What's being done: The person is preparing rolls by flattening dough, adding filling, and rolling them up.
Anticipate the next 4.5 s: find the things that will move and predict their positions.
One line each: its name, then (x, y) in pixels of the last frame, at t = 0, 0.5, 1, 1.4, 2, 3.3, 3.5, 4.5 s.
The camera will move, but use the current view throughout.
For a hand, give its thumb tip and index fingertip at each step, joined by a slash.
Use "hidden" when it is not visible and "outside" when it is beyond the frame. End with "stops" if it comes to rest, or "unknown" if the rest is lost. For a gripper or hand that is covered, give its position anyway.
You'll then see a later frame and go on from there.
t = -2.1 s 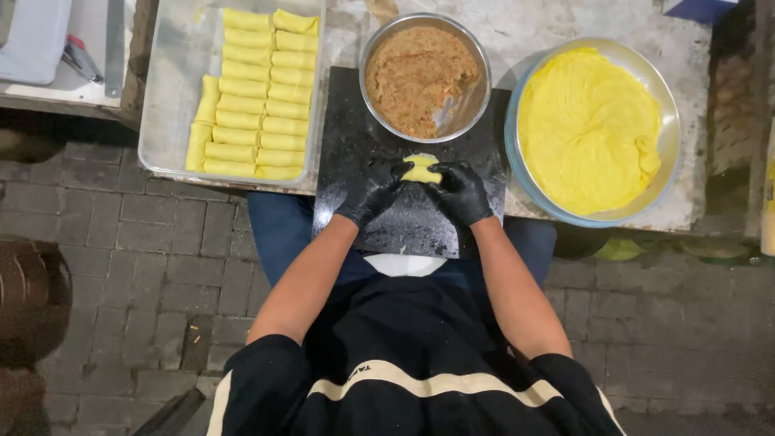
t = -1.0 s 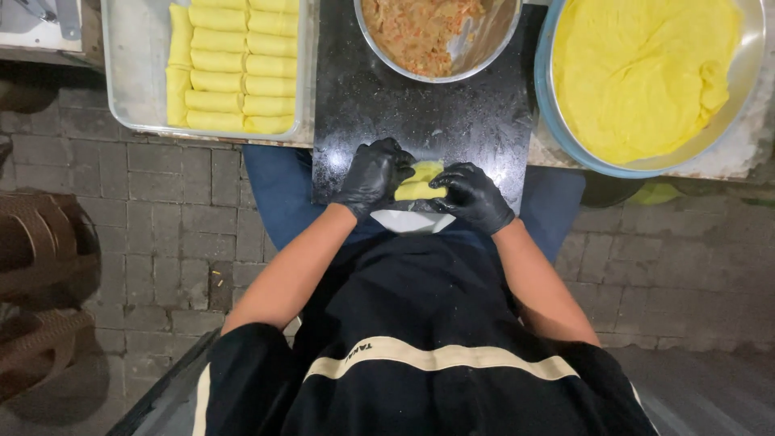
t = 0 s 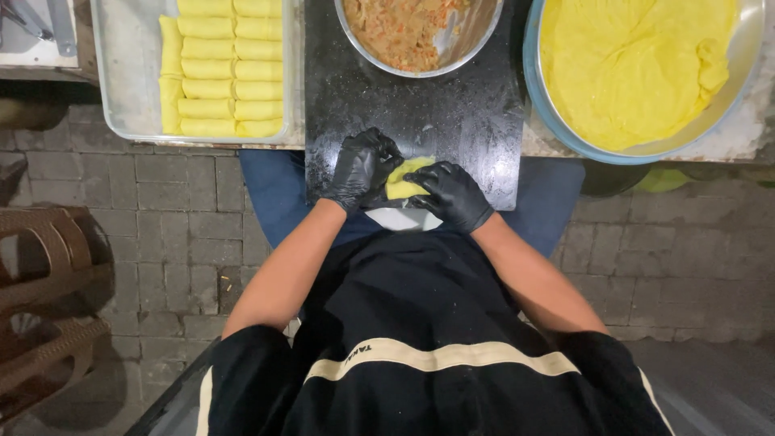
yellow filled roll: (408, 182) (410, 193) (417, 191) (419, 189) (425, 171) (340, 165) (210, 92) outside
left hand: (399, 160)/(395, 156) (397, 159)/(395, 153) (397, 200)/(396, 186) (407, 183)/(409, 174) (410, 178)/(410, 156) (336, 165)/(336, 140) (191, 95)/(184, 81) outside
right hand: (410, 197)/(412, 177) (410, 208)/(410, 193) (420, 205)/(429, 181) (427, 198)/(429, 186) (441, 159)/(444, 151) (423, 180)/(427, 168) (427, 170)/(427, 161) (437, 149)/(425, 144)

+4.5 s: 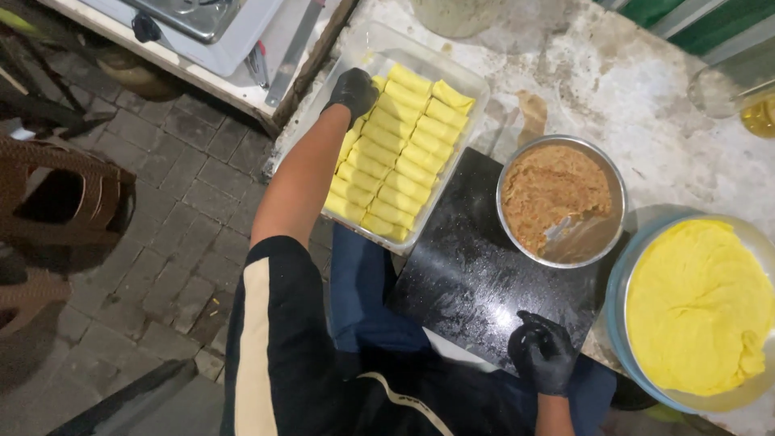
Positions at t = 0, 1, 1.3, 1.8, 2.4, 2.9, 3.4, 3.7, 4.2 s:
left hand: (374, 86)/(371, 95) (386, 101)/(364, 60) (435, 209)/(431, 176) (477, 329)/(492, 294) (494, 329)/(513, 305) stops
right hand: (536, 331)/(526, 320) (535, 337)/(531, 321) (545, 331)/(567, 309) (729, 366)/(743, 363) (740, 347)/(758, 330) (731, 323)/(737, 320) (742, 339)/(752, 333) (745, 332)/(748, 332) (749, 347)/(765, 337)

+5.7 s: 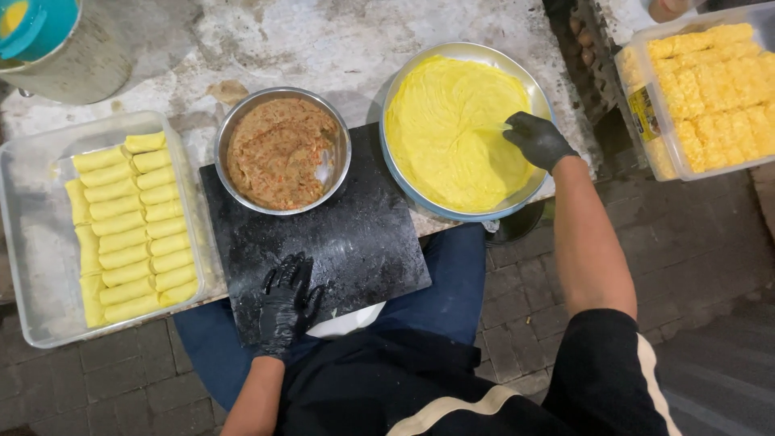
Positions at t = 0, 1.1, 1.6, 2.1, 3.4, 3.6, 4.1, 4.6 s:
thin yellow wrapper: (484, 151) (487, 182) (494, 181) (345, 275) (324, 257) (316, 255) stops
left hand: (324, 287)/(311, 261) (325, 288)/(310, 261) (336, 287)/(324, 256) (332, 274)/(339, 254) (296, 236)/(290, 239) (319, 274)/(317, 257) (298, 302)/(298, 275) (293, 301)/(289, 272)
right hand: (507, 135)/(509, 123) (503, 171)/(503, 156) (485, 151)/(482, 133) (351, 251)/(355, 226) (375, 244)/(381, 225) (368, 252)/(378, 238) (337, 207)/(323, 191) (320, 167)/(306, 145)

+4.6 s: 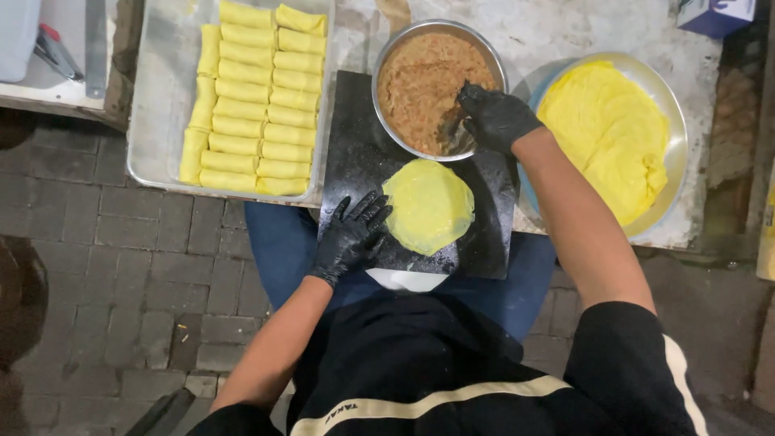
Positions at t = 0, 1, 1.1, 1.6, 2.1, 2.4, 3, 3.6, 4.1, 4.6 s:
portion of orange-brown filling: hidden (448, 148) (451, 147) (454, 189) (437, 242) (425, 236) (432, 239) stops
left hand: (385, 239)/(390, 210) (381, 237)/(386, 207) (381, 238)/(387, 207) (383, 239)/(389, 207) (423, 247)/(431, 237) (416, 239)/(425, 230) (437, 246)/(439, 230) (425, 244)/(421, 227) (410, 241)/(412, 222) (432, 248)/(436, 227)
right hand: (465, 123)/(460, 94) (459, 151)/(454, 139) (463, 147)/(454, 131) (462, 195)/(449, 173) (431, 236)/(430, 227) (427, 239)/(424, 225) (435, 246)/(437, 231) (444, 244)/(449, 237) (452, 241)/(458, 235) (443, 241)/(451, 232)

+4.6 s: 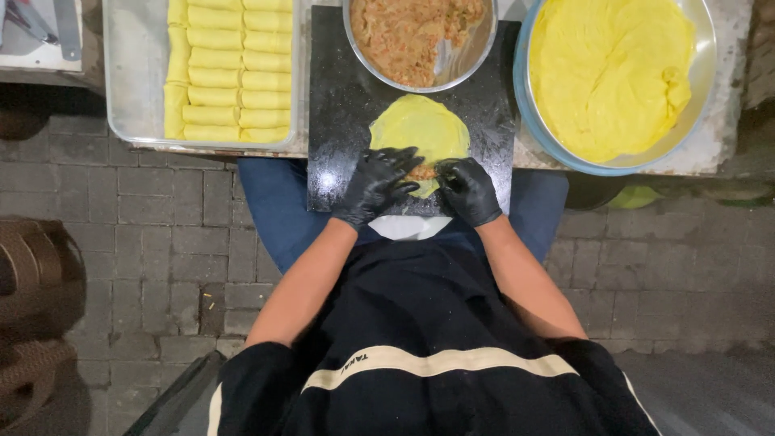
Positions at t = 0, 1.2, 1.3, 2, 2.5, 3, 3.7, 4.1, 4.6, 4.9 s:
left hand: (420, 185)/(422, 162) (397, 176)/(395, 169) (398, 175)/(396, 167) (390, 180)/(390, 179) (403, 196)/(390, 195) (412, 196)/(396, 192) (412, 154)/(393, 146) (405, 138)/(382, 136) (414, 174)/(416, 154) (407, 170)/(405, 146)
right hand: (434, 179)/(440, 168) (472, 144)/(483, 137) (485, 104)/(490, 98) (479, 29)/(458, 22) (445, 174)/(449, 159) (422, 197)/(432, 187) (431, 156)/(438, 144) (453, 153)/(455, 144) (416, 169)/(415, 147) (430, 173)/(435, 152)

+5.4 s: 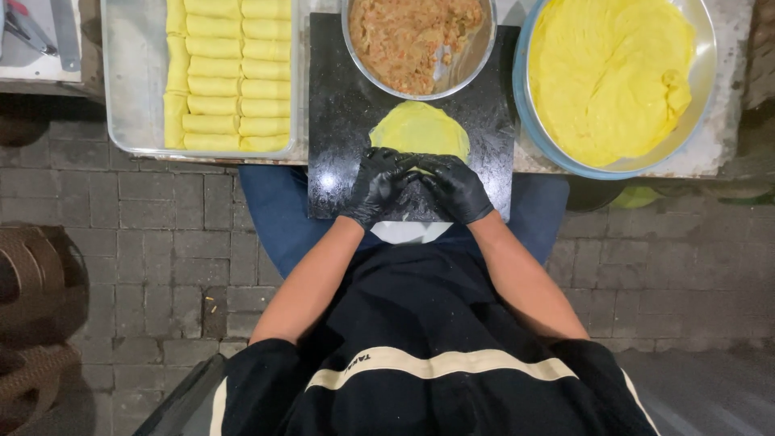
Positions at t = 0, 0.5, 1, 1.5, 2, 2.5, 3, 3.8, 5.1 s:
left hand: (420, 173)/(416, 150) (388, 171)/(379, 155) (375, 169)/(369, 168) (374, 172)/(368, 169) (377, 175)/(371, 169) (378, 177)/(378, 164) (392, 161)/(385, 158) (404, 178)/(406, 176) (418, 139)/(400, 123)
right hand: (419, 176)/(419, 165) (452, 180)/(455, 169) (455, 176)/(467, 173) (455, 171)/(463, 160) (413, 175)/(417, 167) (413, 177)/(416, 167) (413, 175)/(410, 162) (416, 176)/(407, 150) (428, 165)/(449, 143)

